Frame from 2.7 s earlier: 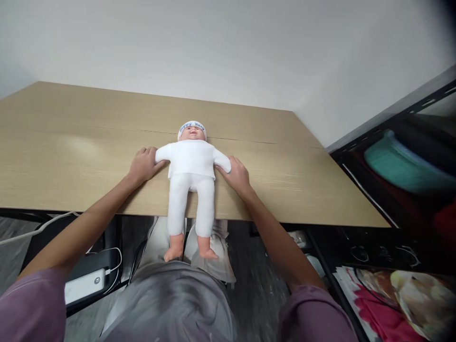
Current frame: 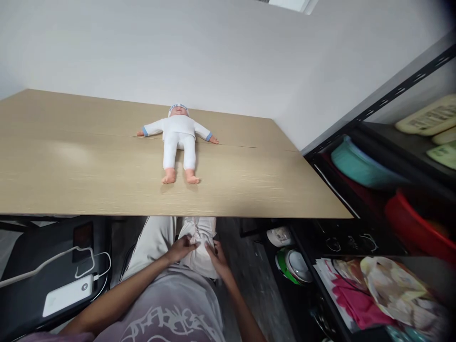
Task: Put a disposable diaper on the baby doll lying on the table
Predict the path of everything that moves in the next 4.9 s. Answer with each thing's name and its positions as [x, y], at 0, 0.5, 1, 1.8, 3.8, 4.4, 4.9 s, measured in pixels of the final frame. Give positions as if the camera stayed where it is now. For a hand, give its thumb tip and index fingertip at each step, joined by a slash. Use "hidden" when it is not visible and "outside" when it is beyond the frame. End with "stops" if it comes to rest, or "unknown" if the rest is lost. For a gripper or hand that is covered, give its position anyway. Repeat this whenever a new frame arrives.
baby doll in white outfit: [180, 133] [180, 133] [180, 133] [180, 133] [173, 113] [171, 127] [170, 133]
white disposable diaper: [199, 245] [194, 270] [176, 231] [174, 210] [180, 165] [173, 161] [173, 161]
left hand: [204, 243]/[196, 242] [188, 303]/[183, 255] [171, 236]/[170, 232] [151, 204]/[155, 199] [191, 127]/[193, 119] [178, 157]/[186, 150] [149, 170]/[164, 166]
right hand: [208, 242]/[209, 242] [204, 289]/[210, 271] [184, 237]/[191, 227] [165, 206]/[170, 188] [178, 149]/[178, 145] [189, 158]/[184, 145] [201, 167]/[189, 167]

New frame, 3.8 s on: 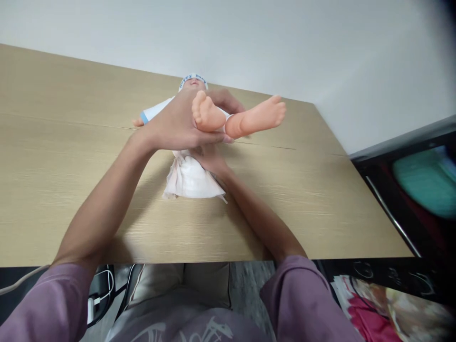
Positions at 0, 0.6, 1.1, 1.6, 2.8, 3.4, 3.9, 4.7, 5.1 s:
baby doll in white outfit: [203, 109] [196, 137] [190, 137] [192, 146] stops
white disposable diaper: [194, 174] [193, 190] [193, 190] [192, 186] [193, 158] [195, 163] stops
left hand: [238, 143]/[240, 123] [202, 185]/[215, 173] [152, 187]/[173, 182] [178, 197]/[177, 182] [176, 142]/[176, 146] [222, 153]/[218, 144] [217, 160]/[217, 141] [215, 162]/[215, 135] [177, 140]/[168, 144]
right hand: [191, 150]/[191, 143] [215, 180]/[210, 160] [225, 183]/[208, 182] [208, 199]/[203, 182] [213, 141]/[214, 146] [223, 160]/[230, 162] [227, 161]/[230, 168] [212, 171]/[206, 149] [217, 168]/[207, 149]

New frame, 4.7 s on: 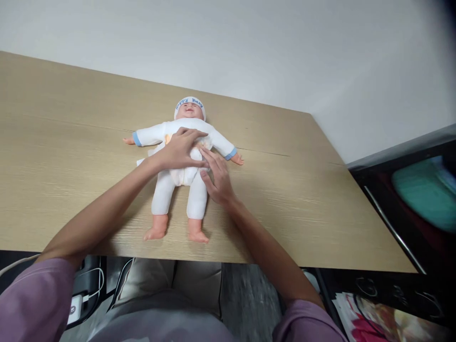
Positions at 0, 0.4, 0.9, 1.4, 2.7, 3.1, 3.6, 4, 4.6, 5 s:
left hand: [206, 163]/[208, 138] [172, 141]/[164, 146] [156, 142]/[150, 143] [151, 161]/[139, 163] [163, 134]/[163, 136] [177, 194]/[173, 195] [181, 181]/[166, 182] [178, 181]/[172, 179] [178, 181]/[169, 170] [176, 173]/[177, 171]
right hand: [202, 171]/[198, 150] [207, 168]/[198, 151] [205, 167]/[200, 151] [170, 149]/[168, 142] [188, 138]/[182, 123] [185, 202]/[186, 200] [187, 181]/[189, 184] [187, 184]/[186, 182] [189, 180]/[197, 180] [191, 177]/[195, 186]

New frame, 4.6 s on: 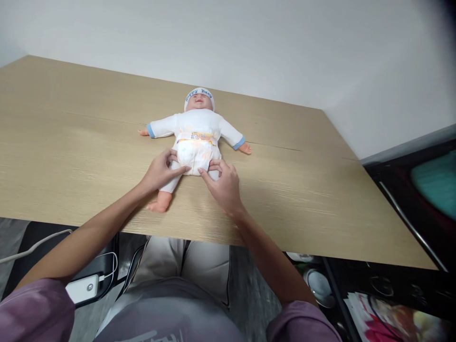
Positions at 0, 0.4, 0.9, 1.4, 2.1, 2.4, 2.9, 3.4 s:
baby doll in white outfit: [197, 134] [197, 134] [197, 134] [199, 136] outside [191, 332] [195, 330] [200, 323]
white disposable diaper: [195, 154] [196, 154] [199, 153] [199, 153] [199, 153] [199, 153] [206, 311] [209, 307]
left hand: [191, 168]/[182, 159] [190, 158]/[189, 159] [176, 158]/[176, 154] [176, 131]/[169, 123] outside/[144, 320] [146, 341]/[140, 314] [186, 340]/[187, 303] [211, 322]/[207, 318]
right hand: [201, 167]/[208, 168] [203, 164]/[206, 174] [216, 179]/[215, 168] [223, 137]/[227, 133] [238, 286]/[220, 266] [213, 270]/[203, 253] [214, 288]/[209, 277] [212, 272]/[207, 263]

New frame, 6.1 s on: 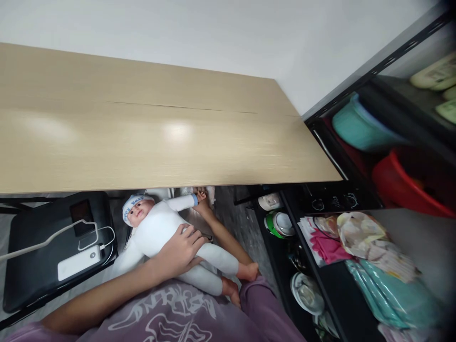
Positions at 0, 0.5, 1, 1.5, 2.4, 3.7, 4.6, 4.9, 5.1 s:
baby doll in white outfit: [173, 242] [171, 240] [172, 242] [173, 243] [165, 256] [171, 161] [167, 105] stops
white disposable diaper: hidden hidden hidden [203, 212] [192, 203] stops
left hand: [203, 259]/[205, 244] [205, 257]/[204, 241] [203, 258]/[204, 241] [202, 261]/[206, 247] [137, 270]/[128, 257] [139, 150]/[131, 144] [143, 99]/[131, 94] stops

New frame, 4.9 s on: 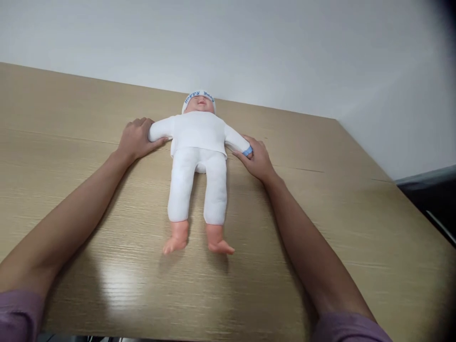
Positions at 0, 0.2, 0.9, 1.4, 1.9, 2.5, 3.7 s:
left hand: [167, 139]/[154, 129] [165, 141]/[155, 128] [150, 172]/[132, 147] outside outside unknown
right hand: [233, 151]/[238, 136] [235, 153]/[240, 136] [239, 195]/[251, 170] outside/[270, 340] outside outside [152, 317]/[171, 263]

